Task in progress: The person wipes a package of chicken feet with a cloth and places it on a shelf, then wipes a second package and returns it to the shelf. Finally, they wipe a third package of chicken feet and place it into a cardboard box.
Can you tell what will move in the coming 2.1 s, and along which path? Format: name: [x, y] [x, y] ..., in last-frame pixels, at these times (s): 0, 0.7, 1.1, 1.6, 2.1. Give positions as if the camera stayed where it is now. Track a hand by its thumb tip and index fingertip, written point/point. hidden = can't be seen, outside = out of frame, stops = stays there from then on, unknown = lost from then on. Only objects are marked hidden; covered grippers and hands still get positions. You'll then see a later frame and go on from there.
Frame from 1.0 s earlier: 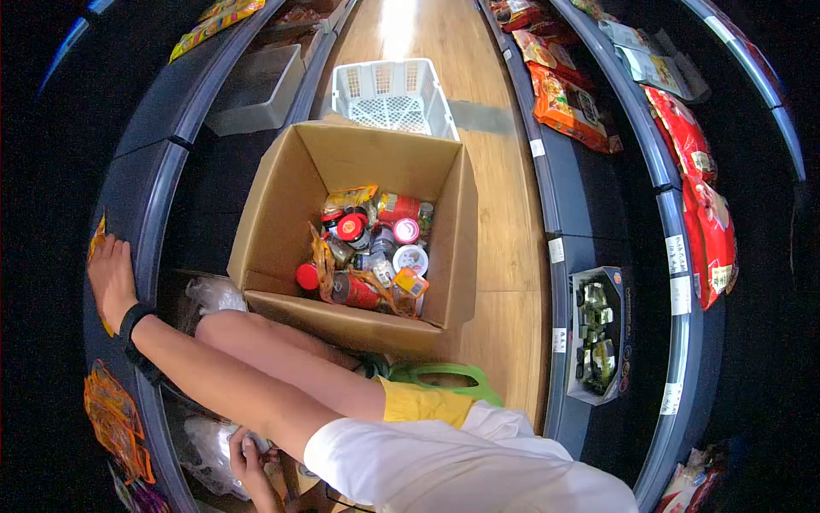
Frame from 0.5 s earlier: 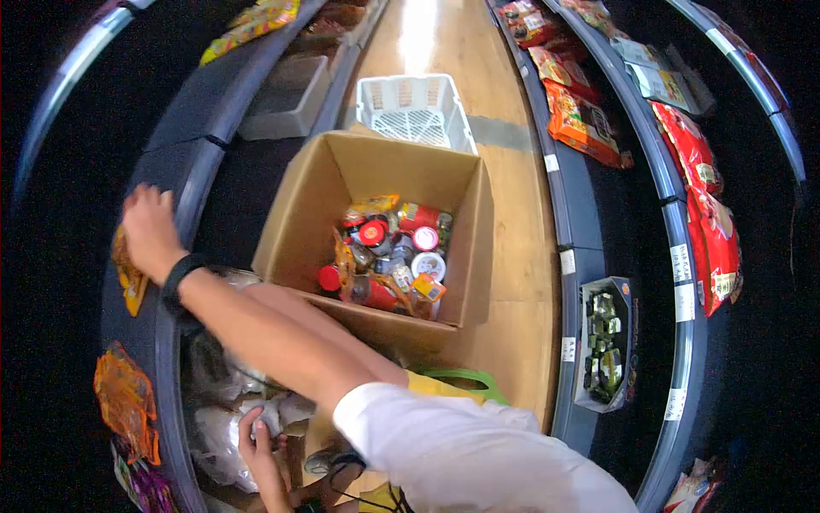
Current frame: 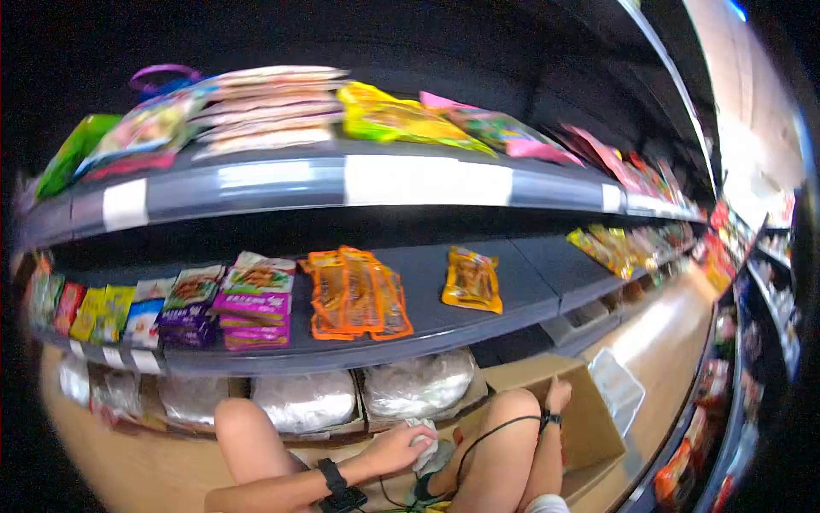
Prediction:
orange chicken feet package: hidden hidden hidden [580, 401] [385, 396]
grey-white wiping cloth: [425, 448] [415, 441] [409, 441] [425, 435] hidden
left hand: [429, 441]/[433, 435] [424, 440]/[430, 429] [420, 437]/[426, 428] [430, 431]/[436, 423] [398, 402]/[400, 389]
right hand: [554, 373]/[554, 383] [534, 412]/[536, 417] [529, 409]/[531, 413] [594, 396]/[597, 394] [403, 399]/[408, 379]

